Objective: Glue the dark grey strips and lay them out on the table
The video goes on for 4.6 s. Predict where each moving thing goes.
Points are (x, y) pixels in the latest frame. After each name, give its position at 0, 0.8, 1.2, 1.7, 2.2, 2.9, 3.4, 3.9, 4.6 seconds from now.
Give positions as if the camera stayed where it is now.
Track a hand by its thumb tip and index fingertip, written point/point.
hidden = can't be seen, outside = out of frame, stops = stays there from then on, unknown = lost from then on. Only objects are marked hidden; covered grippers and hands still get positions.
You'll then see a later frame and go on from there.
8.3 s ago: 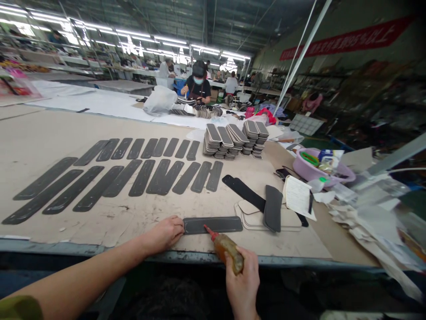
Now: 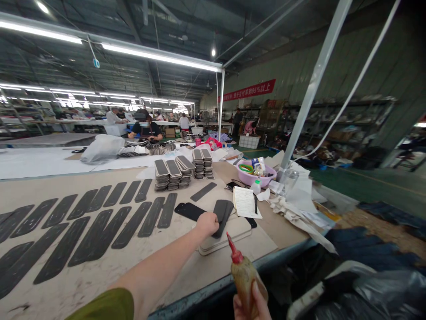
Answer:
glue squeeze bottle with red nozzle: hidden (207, 292) (167, 308) (150, 309) (191, 278) (178, 296) (157, 316) (200, 291) (172, 298)
dark grey strip: (220, 216) (165, 271) stops
left hand: (216, 224)/(216, 224) (127, 307)/(138, 299) outside/(124, 315) outside/(124, 319) outside/(125, 315) outside outside outside/(126, 314) (115, 319)/(125, 315)

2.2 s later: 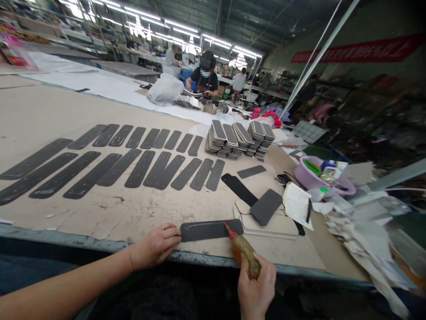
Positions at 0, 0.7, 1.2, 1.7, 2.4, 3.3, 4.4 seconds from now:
glue squeeze bottle with red nozzle: (244, 252) (229, 259) (211, 263) (250, 268) (227, 260) (252, 260) (260, 264)
right hand: (245, 256)/(253, 256) (231, 260)/(242, 256) (215, 266)/(222, 260) (252, 271)/(261, 269) (231, 264)/(237, 260) (255, 263)/(264, 262) (263, 265)/(273, 266)

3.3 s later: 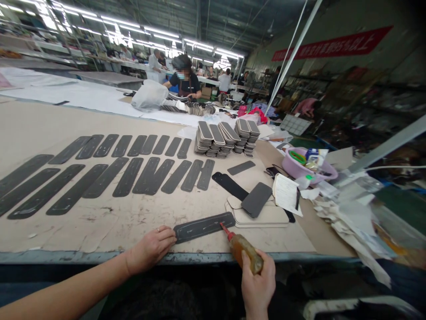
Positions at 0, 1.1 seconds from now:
right hand: (247, 254)/(255, 252) (255, 255)/(264, 254)

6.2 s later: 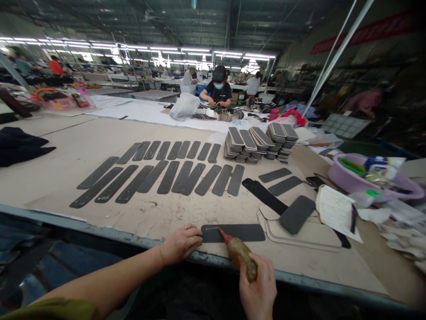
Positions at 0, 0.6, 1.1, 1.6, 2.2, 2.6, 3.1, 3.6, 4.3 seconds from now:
glue squeeze bottle with red nozzle: (240, 255) (282, 260) (232, 255) (232, 265) (286, 269) (246, 260) (260, 263) (279, 270) (293, 277)
right hand: (245, 260)/(249, 257) (284, 262)/(294, 264) (236, 259)/(241, 254) (237, 267)/(241, 263) (286, 269)/(297, 272) (255, 264)/(257, 259) (264, 266)/(271, 264) (284, 270)/(294, 271) (293, 274)/(305, 277)

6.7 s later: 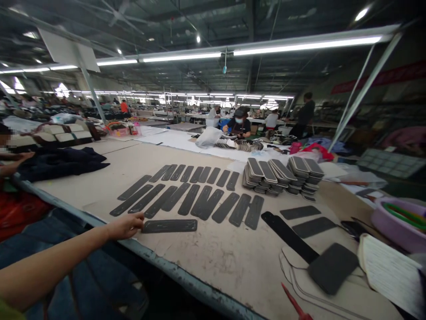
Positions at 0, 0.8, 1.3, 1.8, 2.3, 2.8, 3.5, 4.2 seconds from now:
glue squeeze bottle with red nozzle: hidden outside outside outside outside (253, 300) outside (254, 297)
dark grey strip: hidden (342, 268) (335, 263) (314, 287) (259, 279) stops
left hand: (135, 229)/(141, 233) (332, 286)/(321, 275) (319, 270)/(318, 270) (274, 270)/(272, 274) (219, 266)/(224, 269) (216, 276)/(223, 278) stops

